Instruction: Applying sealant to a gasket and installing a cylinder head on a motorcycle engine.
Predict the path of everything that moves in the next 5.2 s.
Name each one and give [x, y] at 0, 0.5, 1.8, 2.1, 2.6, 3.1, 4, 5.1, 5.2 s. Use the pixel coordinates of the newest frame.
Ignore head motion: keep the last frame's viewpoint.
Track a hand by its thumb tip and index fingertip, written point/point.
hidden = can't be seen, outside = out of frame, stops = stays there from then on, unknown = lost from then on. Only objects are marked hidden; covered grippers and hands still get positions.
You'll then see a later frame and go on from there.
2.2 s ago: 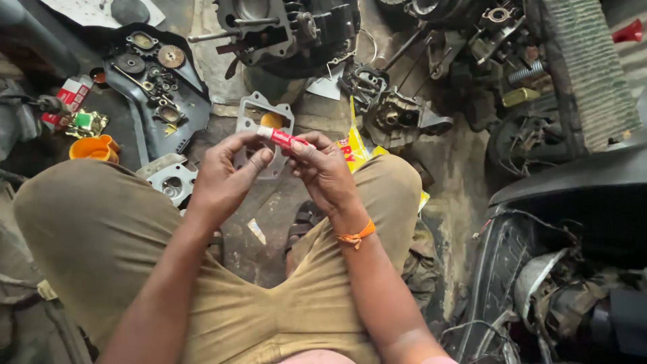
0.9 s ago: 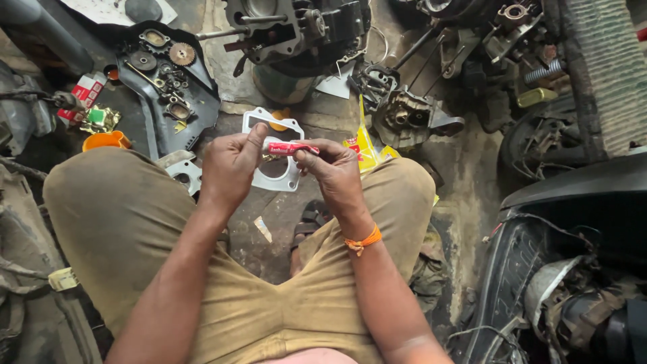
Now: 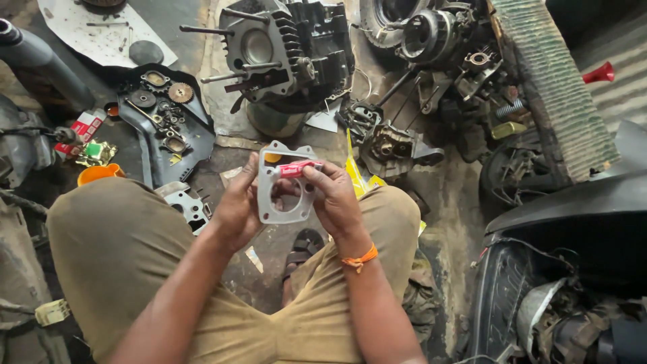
silver metal cylinder head gasket: [286, 183] [285, 175] [293, 175] [290, 174] [286, 163] [288, 158] [291, 161] [272, 137] [272, 136]
small red sealant tube: [298, 169] [310, 156] [318, 148] [308, 152] [292, 170] [300, 165] [329, 166] [304, 176] [311, 173]
left hand: [253, 159]/[285, 167] [269, 171]/[283, 183] [281, 182]/[285, 184] [281, 183]/[284, 185] [277, 181]/[280, 185] [274, 181]/[282, 181] [269, 174]/[266, 181] [257, 166]/[259, 172] [259, 166]/[257, 174]
right hand: [308, 169]/[297, 163] [318, 162]/[317, 154] [324, 152]/[328, 149] [314, 157]/[318, 151] [300, 175]/[301, 170] [308, 171]/[312, 167] [337, 170]/[341, 170] [308, 181]/[311, 178] [315, 177]/[318, 174]

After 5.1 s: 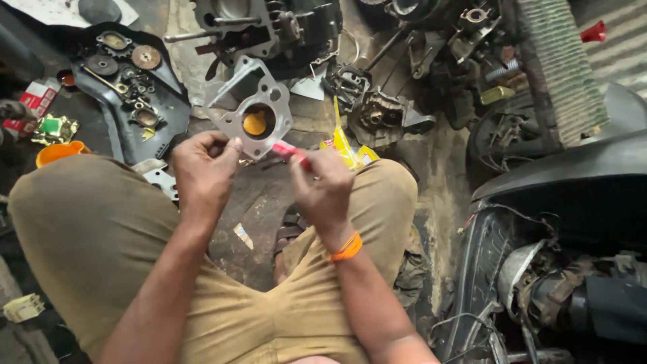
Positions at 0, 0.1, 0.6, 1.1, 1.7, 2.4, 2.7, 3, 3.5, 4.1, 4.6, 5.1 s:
silver metal cylinder head gasket: [253, 108] [253, 107] [254, 109] [260, 120] [263, 127] [263, 131] [264, 132] [269, 142] [267, 138] [271, 138] [299, 156] [261, 122]
small red sealant tube: [290, 152] [298, 148] [292, 143] [268, 141] [263, 157] [306, 153] [316, 147] [319, 127] [307, 138] [353, 129] [269, 140] [219, 125]
left hand: [237, 141]/[240, 147] [239, 141]/[238, 149] [240, 141]/[243, 147] [241, 144]/[246, 148] [241, 146]/[245, 146] [240, 144]/[241, 145] [238, 144]/[237, 141] [243, 150]/[242, 147] [241, 149]/[240, 145] [240, 147]/[245, 144] [270, 161]/[280, 161] [232, 134]/[238, 137]
right hand: [295, 157]/[298, 154] [302, 152]/[305, 149] [298, 147]/[302, 147] [276, 146]/[282, 145] [273, 160]/[278, 159] [311, 155]/[318, 158] [322, 149]/[329, 154] [327, 129]/[331, 130] [314, 140]/[320, 146] [367, 134]/[363, 140] [286, 161]/[282, 158] [311, 164]/[305, 124]

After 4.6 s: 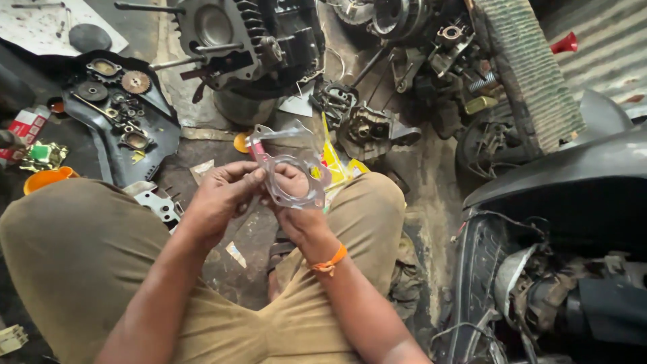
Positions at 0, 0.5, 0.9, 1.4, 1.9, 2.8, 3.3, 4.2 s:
silver metal cylinder head gasket: [288, 167] [250, 136] [242, 139] [238, 140] [241, 133] [239, 127] [248, 137] [249, 141]
small red sealant tube: [259, 153] [209, 139] [204, 140] [197, 139] [202, 134] [202, 135] [217, 143] [218, 136]
left hand: [259, 172]/[270, 172] [222, 148]/[228, 151] [216, 147]/[222, 157] [209, 144]/[216, 151] [216, 144]/[222, 149] [215, 144]/[224, 152] [224, 151]/[233, 160] [227, 155]/[230, 159]
right hand: [276, 173]/[273, 169] [299, 174]/[291, 135] [293, 190]/[275, 155] [276, 206]/[250, 178] [248, 205]/[247, 163] [255, 198]/[254, 158] [265, 182]/[250, 139] [261, 171]/[258, 132]

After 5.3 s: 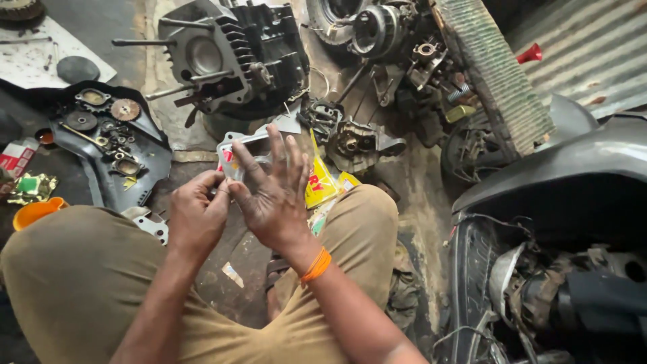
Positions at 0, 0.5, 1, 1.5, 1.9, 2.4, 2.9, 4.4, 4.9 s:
silver metal cylinder head gasket: [253, 165] [262, 173] [258, 174] [252, 169] [251, 171] [250, 171] [239, 160] [223, 141] [216, 140]
small red sealant tube: [224, 161] [225, 164] [222, 165] [212, 161] [215, 161] [211, 161] [209, 157] [187, 153] [187, 156]
left hand: [230, 181]/[231, 183] [231, 182]/[230, 180] [231, 183]/[230, 179] [221, 177]/[224, 176] [223, 179]/[223, 175] [221, 180]/[222, 173] [216, 176]/[222, 173] [198, 162]/[208, 164] [211, 172]/[211, 173]
right hand: [234, 181]/[243, 141] [255, 168]/[271, 132] [236, 184]/[239, 142] [235, 185]/[235, 145] [220, 202]/[218, 157] [221, 213]/[220, 165] [222, 217]/[223, 176] [229, 222]/[234, 182] [226, 176]/[238, 134]

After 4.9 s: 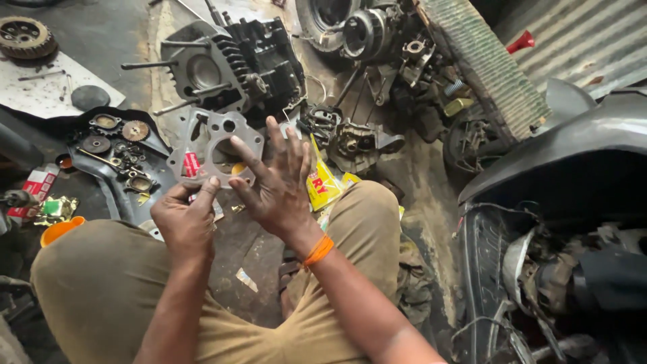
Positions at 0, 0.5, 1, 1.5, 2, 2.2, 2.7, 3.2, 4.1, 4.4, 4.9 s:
silver metal cylinder head gasket: [216, 148] [222, 151] [223, 153] [216, 151] [213, 152] [208, 150] [220, 156] [227, 159] [235, 170] [228, 168] [233, 176]
left hand: [214, 179]/[214, 179] [214, 178]/[216, 178] [212, 178]/[213, 183] [205, 178]/[207, 182] [203, 178]/[205, 181] [202, 177]/[204, 181] [209, 178]/[211, 185] [216, 180]/[219, 187] [205, 174]/[210, 176] stops
right hand: [228, 180]/[235, 139] [242, 184]/[254, 143] [252, 190]/[262, 155] [284, 166]/[263, 148] [268, 165]/[255, 144] [251, 165]/[239, 132] [261, 180]/[250, 151] [258, 176]/[266, 144] [257, 201]/[260, 166] [258, 213]/[260, 178] [261, 223]/[263, 190]

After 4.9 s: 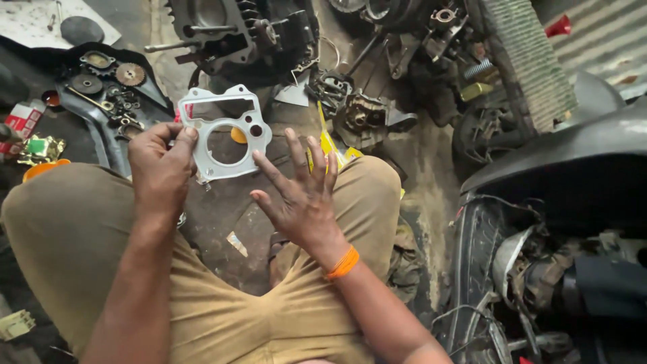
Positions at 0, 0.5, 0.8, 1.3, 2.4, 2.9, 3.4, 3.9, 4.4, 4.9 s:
silver metal cylinder head gasket: [223, 133] [220, 132] [215, 115] [224, 117] [228, 116] [204, 129] [206, 159] [224, 172] [229, 163] [232, 162]
small red sealant tube: [185, 115] [183, 116] [177, 105] [183, 107] [180, 109] [184, 108] [251, 121] [311, 120] [278, 117] [259, 117]
left hand: [192, 126]/[198, 134] [188, 128]/[196, 137] [188, 123]/[193, 133] [197, 127]/[201, 132] [193, 127]/[201, 126] [211, 147]/[217, 119] [138, 179]/[237, 147] [175, 207]/[267, 153] [215, 221]/[265, 128] [223, 221]/[261, 133]
right hand: [251, 189]/[255, 152] [248, 188]/[255, 146] [217, 157]/[236, 106] [212, 155]/[220, 111] [284, 132]/[264, 135] [242, 162]/[241, 141] [272, 134]/[258, 124] [330, 109]/[309, 101] [303, 121]/[306, 103] [270, 121]/[278, 92]

